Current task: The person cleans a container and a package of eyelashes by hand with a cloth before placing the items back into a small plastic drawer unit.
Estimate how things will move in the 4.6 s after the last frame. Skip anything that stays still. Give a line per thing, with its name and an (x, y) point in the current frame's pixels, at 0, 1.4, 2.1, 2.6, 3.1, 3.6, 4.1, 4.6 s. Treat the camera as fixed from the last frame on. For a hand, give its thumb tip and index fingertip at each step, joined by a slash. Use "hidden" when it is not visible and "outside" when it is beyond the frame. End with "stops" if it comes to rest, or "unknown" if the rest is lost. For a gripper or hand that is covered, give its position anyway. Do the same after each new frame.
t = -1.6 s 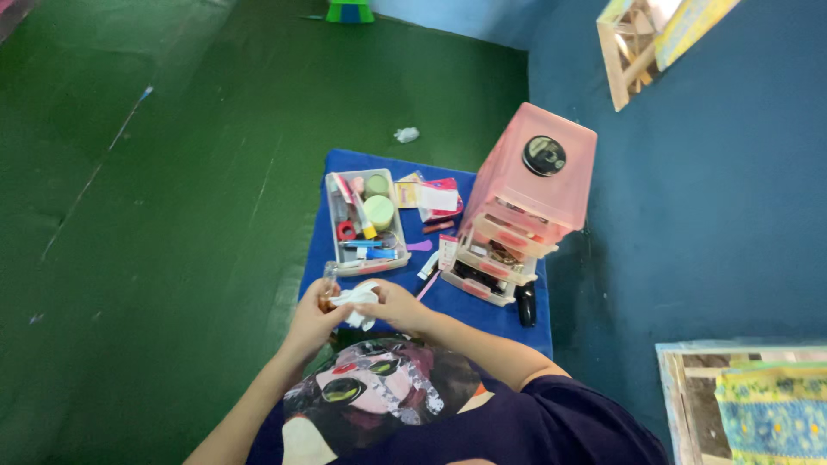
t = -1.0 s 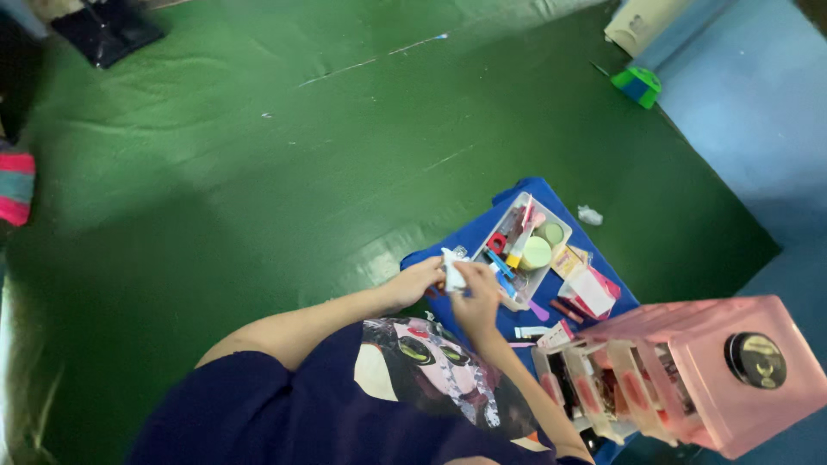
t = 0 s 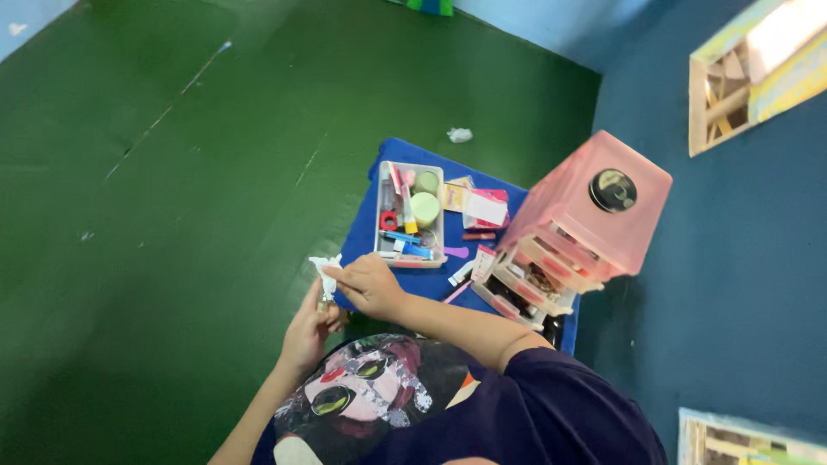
white cleaning wipe: (326, 273) (394, 254) (351, 270) (357, 262) (372, 255) (375, 267) (377, 271) (398, 302)
small clear bottle with gold cap: (324, 300) (380, 276) (361, 280) (348, 282) (356, 276) (367, 296) (389, 295) (410, 295)
left hand: (330, 313)/(330, 276) (377, 295)/(387, 261) (348, 291)/(362, 263) (349, 293)/(359, 259) (355, 292)/(368, 257) (365, 290)/(380, 257) (373, 288)/(386, 262) (397, 315)/(407, 293)
right hand: (338, 290)/(325, 272) (401, 271)/(392, 254) (361, 285)/(349, 269) (365, 283)/(352, 267) (379, 271)/(369, 256) (386, 278)/(378, 261) (388, 294)/(374, 275) (441, 322)/(445, 308)

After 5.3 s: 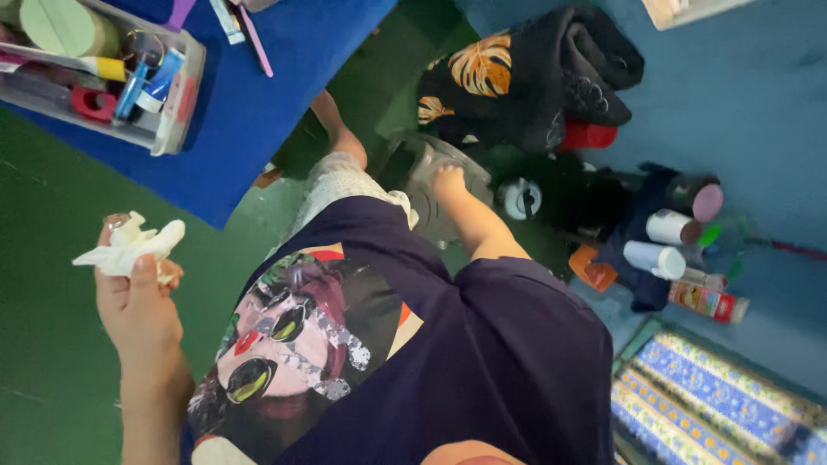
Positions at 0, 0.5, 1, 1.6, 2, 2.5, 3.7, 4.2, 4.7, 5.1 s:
white cleaning wipe: (132, 247) (105, 200) (44, 165) (52, 201) (85, 235) (153, 262) (170, 242) (181, 237) (188, 232) (194, 229)
small clear bottle with gold cap: (129, 232) hidden hidden hidden hidden hidden (150, 236) (163, 229) (173, 220) (179, 218)
left hand: (145, 257)/(119, 223) (117, 218)/(97, 174) (68, 187)/(28, 133) (57, 217)/(19, 173) (102, 250)/(53, 219) (175, 267)/(121, 247) (187, 247)/(146, 233) (197, 245)/(160, 225) (203, 242)/(172, 212) (206, 238)/(172, 213)
right hand: (432, 182)/(434, 177) (413, 204)/(419, 193) (391, 169)/(395, 161) (376, 147)/(383, 140) (396, 154)/(401, 145) (431, 152)/(430, 144) (308, 209)/(301, 208) (311, 213)/(306, 211) (317, 206)/(319, 200) (304, 197)/(312, 188)

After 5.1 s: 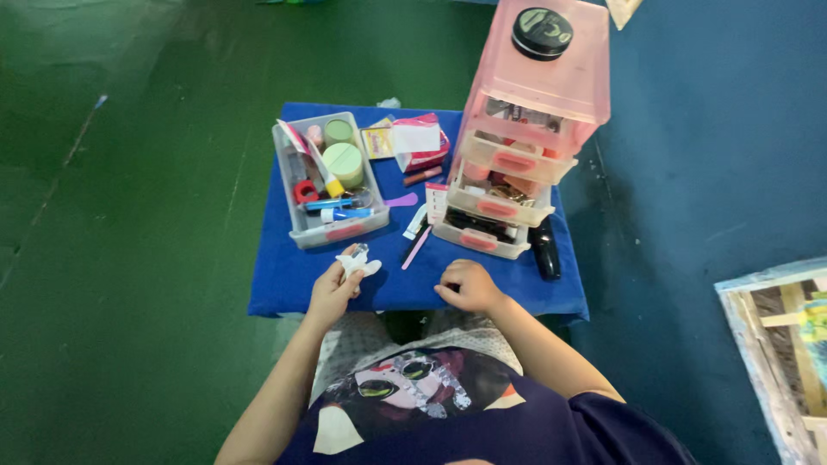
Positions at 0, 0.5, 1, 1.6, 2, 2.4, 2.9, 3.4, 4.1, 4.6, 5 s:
white cleaning wipe: (358, 265) (395, 283) (386, 286) (400, 284) (406, 274) (411, 273) (405, 290) (405, 281) (404, 285) (398, 289) (409, 274)
small clear bottle with gold cap: (359, 252) (393, 310) (393, 306) (393, 300) (393, 297) (395, 296) (393, 300) (395, 299) (394, 299) (398, 293) (401, 287)
left hand: (360, 273)/(356, 249) (393, 287)/(405, 278) (394, 302)/(401, 289) (403, 305)/(417, 280) (398, 314)/(413, 289) (397, 316)/(411, 276) (403, 316)/(418, 289) (400, 317)/(411, 271) (401, 315)/(413, 269) (400, 298)/(412, 277) (406, 304)/(419, 282)
right hand: (439, 290)/(447, 290) (397, 290)/(392, 274) (392, 284)/(388, 269) (404, 287)/(396, 268) (404, 286)/(398, 267) (406, 279)/(399, 263) (404, 283)/(396, 275) (404, 274)/(396, 268) (406, 277)/(396, 270) (397, 274)/(388, 265) (407, 268)/(402, 259)

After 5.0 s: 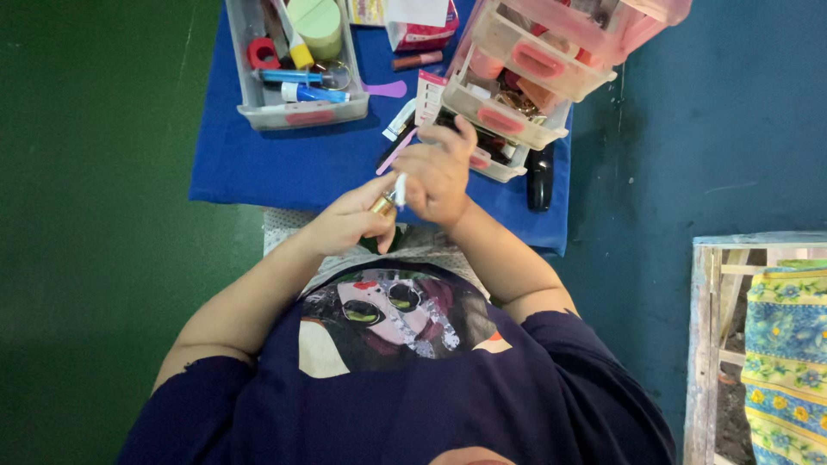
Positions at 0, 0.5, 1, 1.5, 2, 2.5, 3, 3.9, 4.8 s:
white cleaning wipe: (401, 189) (428, 185) (393, 191) (392, 175) (412, 183) (416, 193) (473, 190) (564, 88) (554, 103)
small clear bottle with gold cap: (386, 200) (397, 186) (400, 175) (375, 143) (345, 104) (332, 78) stops
translucent plastic drawer with pink handle: (543, 54) (543, 54) (543, 54) (543, 54) (543, 54) (543, 54) (543, 54) (538, 58) (522, 80)
left hand: (391, 221)/(409, 199) (399, 203)/(391, 175) (384, 177)/(395, 170) (392, 191)/(396, 186) (350, 125)/(357, 102) (367, 160)/(376, 145) (382, 176)/(385, 162) (369, 174)/(372, 163) (372, 172)/(375, 165)
right hand: (401, 181)/(395, 169) (430, 181)/(426, 170) (392, 191)/(392, 173) (398, 166)/(394, 169) (415, 169)/(408, 174) (416, 179)/(413, 184) (459, 184)/(469, 185) (552, 67)/(576, 55) (521, 101)/(562, 102)

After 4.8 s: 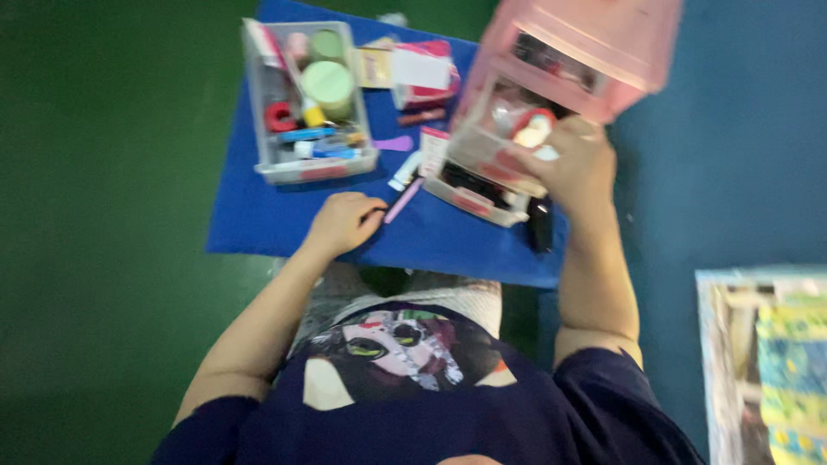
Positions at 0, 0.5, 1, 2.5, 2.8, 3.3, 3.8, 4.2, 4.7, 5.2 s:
white cleaning wipe: (545, 152) (557, 141) (561, 108) hidden hidden hidden hidden hidden hidden hidden
right hand: (515, 152)/(553, 152) (525, 139)/(542, 139) (539, 107)/(541, 78) (531, 101)/(553, 75) (524, 102)/(550, 75) (516, 101)/(548, 42) (521, 87)/(544, 47) (524, 72)/(548, 74) (524, 53)/(550, 29) (544, 86)/(552, 60)

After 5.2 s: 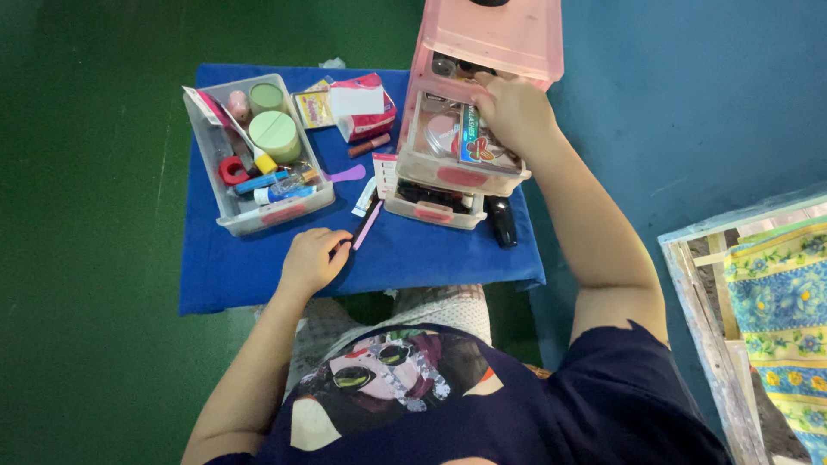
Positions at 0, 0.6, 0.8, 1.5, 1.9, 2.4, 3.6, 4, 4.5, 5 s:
white cleaning wipe: hidden (476, 169) (481, 168) (471, 200) (469, 232) hidden (438, 273) (447, 256) (448, 203) (385, 255)
Peony Lashes eyelash package: (486, 137) (498, 133) (498, 133) (498, 133) (498, 133) (488, 142) (278, 221) (259, 229) (307, 238) (339, 244)
translucent plastic drawer with pink handle: (463, 139) (462, 146) (464, 145) (461, 154) (463, 164) (458, 161) (458, 161) (458, 161) (463, 157) (463, 134)
left hand: (349, 247)/(347, 239) (348, 251)/(349, 243) (351, 249)/(350, 242) (353, 247)/(353, 240) (352, 249)/(352, 242) (346, 245)/(346, 238) (312, 254)/(305, 223) (319, 273)/(303, 221) (332, 273)/(332, 238) (342, 267)/(342, 231)
right hand: (475, 100)/(477, 75) (454, 174)/(475, 157) (457, 180)/(483, 158) (469, 201)/(472, 195) (469, 233)/(470, 223) (494, 209)/(498, 169) (423, 268)/(421, 257) (435, 250)/(432, 242) (440, 199)/(435, 188) (389, 261)/(381, 243)

